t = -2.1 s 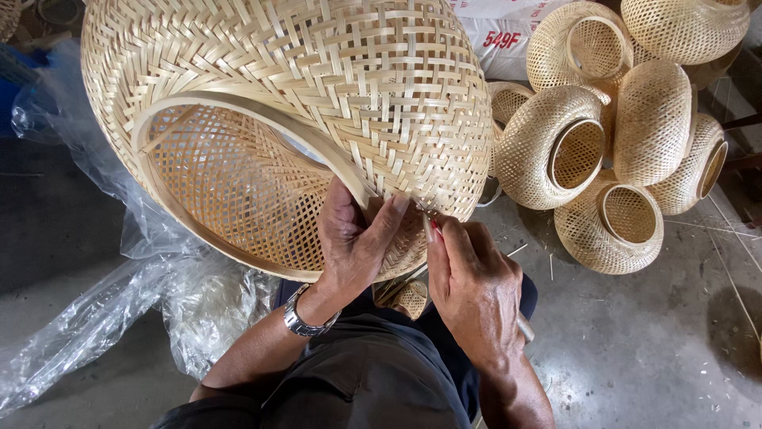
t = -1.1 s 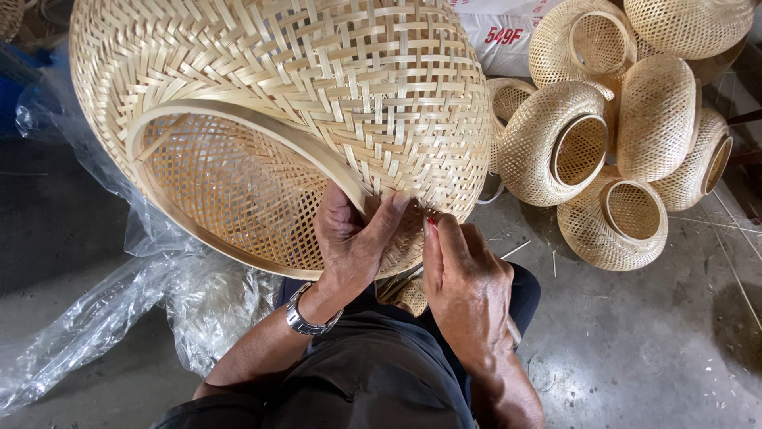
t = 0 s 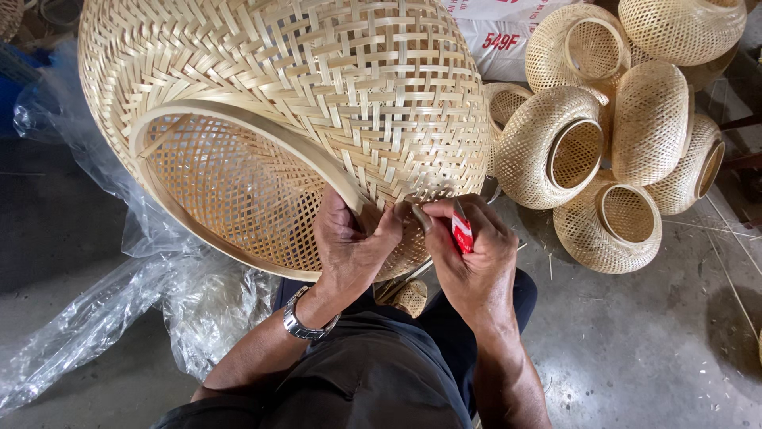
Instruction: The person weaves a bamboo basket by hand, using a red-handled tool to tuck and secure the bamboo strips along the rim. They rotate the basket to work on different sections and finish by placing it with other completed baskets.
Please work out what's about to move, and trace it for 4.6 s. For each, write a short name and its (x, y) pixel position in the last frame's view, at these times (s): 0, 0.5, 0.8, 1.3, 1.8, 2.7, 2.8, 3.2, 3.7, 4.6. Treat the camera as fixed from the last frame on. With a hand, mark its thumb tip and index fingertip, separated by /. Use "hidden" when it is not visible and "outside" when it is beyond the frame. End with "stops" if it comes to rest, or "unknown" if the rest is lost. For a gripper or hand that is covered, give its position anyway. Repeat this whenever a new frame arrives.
red-handled metal tool: (462, 234) (452, 253) (431, 247) (427, 240) (428, 243) (435, 246) (443, 248) (453, 238) (438, 232) (436, 230)
left hand: (398, 206)/(376, 198) (392, 209)/(374, 186) (392, 211)/(381, 199) (402, 217)/(380, 198) (400, 210)/(380, 189) (384, 197)/(370, 197) (382, 198)/(370, 185) (404, 195)/(395, 161) (405, 205)/(394, 174) (402, 206)/(387, 166)
right hand: (435, 220)/(429, 210) (447, 247)/(445, 250) (430, 248)/(438, 251) (427, 248)/(438, 248) (426, 245)/(439, 254) (425, 250)/(440, 256) (440, 250)/(440, 245) (454, 237)/(452, 243) (437, 240)/(443, 231) (435, 236)/(442, 217)

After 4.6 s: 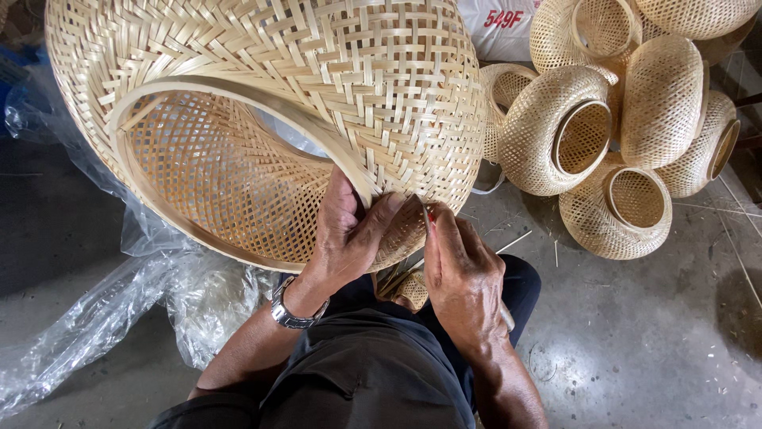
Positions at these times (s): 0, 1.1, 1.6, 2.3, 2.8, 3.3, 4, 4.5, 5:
red-handled metal tool: (432, 222) (432, 221) (431, 219) (428, 214) (430, 223) (454, 239) (441, 227) (443, 231) (429, 219)
left hand: (396, 197)/(380, 157) (395, 198)/(380, 162) (396, 198)/(384, 167) (395, 197)/(380, 164) (378, 173)/(369, 167) (380, 178)/(371, 161) (384, 184)/(376, 153) (394, 184)/(377, 155) (398, 188)/(384, 163)
right hand: (431, 228)/(438, 208) (430, 228)/(438, 209) (430, 230)/(438, 211) (424, 221)/(433, 202) (430, 229)/(434, 216) (413, 218)/(426, 198) (417, 215)/(420, 192) (440, 231)/(449, 216) (428, 227)/(437, 224)

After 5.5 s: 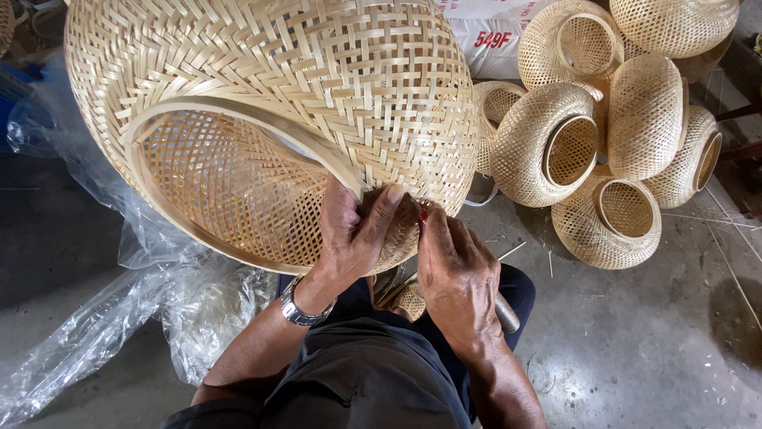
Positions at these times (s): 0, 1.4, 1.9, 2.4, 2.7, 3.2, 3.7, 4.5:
large woven bamboo basket: (273, 124) (274, 117) (275, 118) (273, 118) (279, 115) (265, 109) (255, 116) (259, 118)
left hand: (395, 194)/(380, 169) (384, 182)/(373, 158) (390, 188)/(378, 165) (390, 185)/(378, 172) (376, 168)/(364, 166) (377, 165)/(361, 132) (393, 181)/(364, 144) (395, 186)/(368, 150)

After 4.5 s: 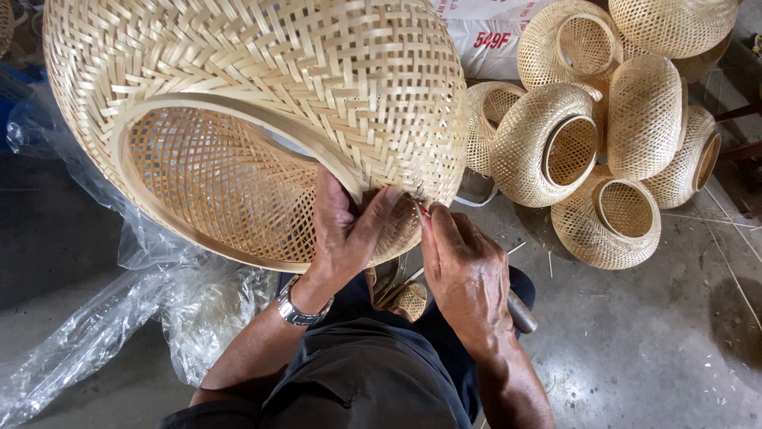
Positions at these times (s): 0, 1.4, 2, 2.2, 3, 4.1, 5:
red-handled metal tool: (426, 214) (418, 210) (436, 213) (513, 188) (424, 220) (421, 213) (423, 222)
left hand: (394, 189)/(366, 153) (384, 187)/(359, 152) (382, 190)/(361, 160) (349, 178)/(350, 173) (376, 180)/(362, 163) (387, 183)/(369, 166) (374, 183)/(361, 168)
right hand: (424, 222)/(434, 219) (414, 223)/(429, 175) (433, 202)/(435, 179) (512, 181)/(525, 150) (422, 230)/(433, 211) (418, 224)/(431, 222) (420, 231)/(429, 219)

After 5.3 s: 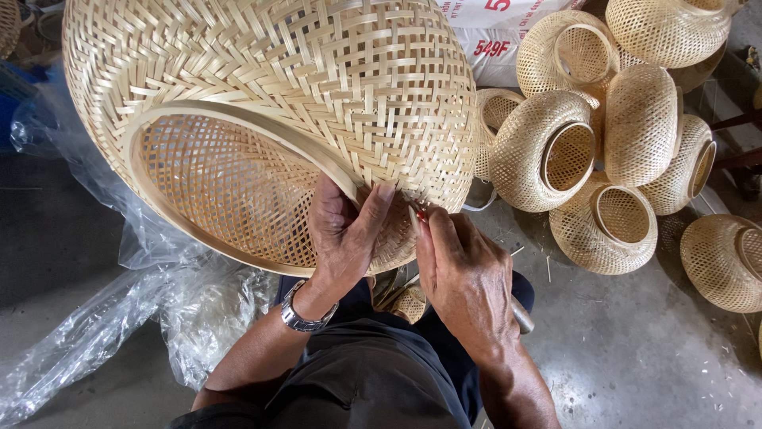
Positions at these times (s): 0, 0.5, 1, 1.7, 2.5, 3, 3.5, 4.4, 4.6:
large woven bamboo basket: (270, 125) (271, 125) (271, 124) (263, 123) (300, 109) (253, 95) (263, 109) (254, 115) (248, 116)
red-handled metal tool: (423, 218) (423, 216) (422, 212) (434, 211) (482, 187) (443, 201) (422, 201) (420, 197) (417, 193)
left hand: (383, 189)/(371, 178) (385, 190)/(370, 176) (385, 187)/(372, 178) (377, 183)/(372, 180) (331, 106)/(313, 72) (361, 117)/(332, 77) (381, 150)/(363, 121) (387, 165)/(365, 129) (386, 166)/(362, 128)
right hand: (416, 227)/(429, 220) (421, 227)/(433, 222) (421, 219)/(429, 226) (433, 218)/(431, 221) (440, 193)/(471, 154) (437, 197)/(433, 186) (417, 203)/(424, 200) (419, 205)/(428, 208) (417, 203)/(423, 205)

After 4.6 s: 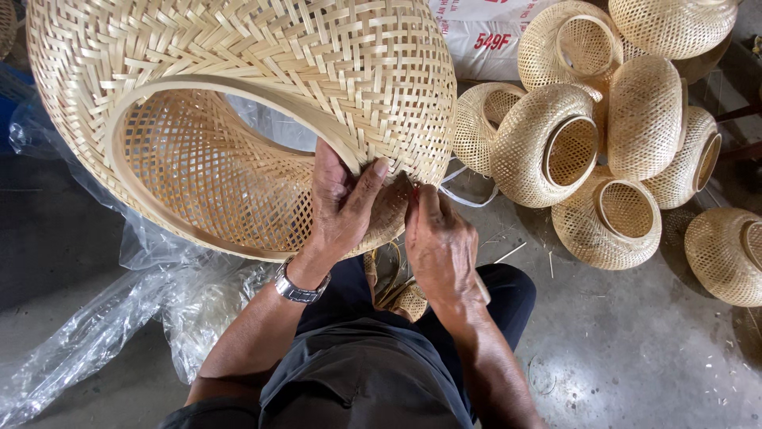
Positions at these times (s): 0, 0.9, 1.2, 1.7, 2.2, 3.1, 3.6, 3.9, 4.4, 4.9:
large woven bamboo basket: (243, 116) (271, 99) (285, 84) (265, 101) (260, 101) (245, 113) (261, 113) (261, 113) (266, 108) (278, 106)
red-handled metal tool: (417, 191) (477, 192) (451, 215) (440, 226) (447, 221) (422, 222) (424, 211) (430, 208) (429, 202) (490, 191)
left hand: (383, 163)/(359, 126) (359, 86)/(336, 42) (361, 104)/(344, 47) (348, 131)/(327, 84) (374, 147)/(359, 115) (380, 177)/(365, 149) (386, 184)/(372, 148) (391, 190)/(377, 152) (393, 199)/(384, 163) (375, 192)/(366, 151)
right hand: (416, 201)/(422, 202) (430, 187)/(459, 149) (409, 209)/(457, 160) (413, 214)/(439, 177) (448, 208)/(438, 213) (415, 226)/(422, 206) (415, 218)/(428, 194) (417, 213)/(433, 195) (429, 211)/(435, 204) (430, 190)/(486, 128)

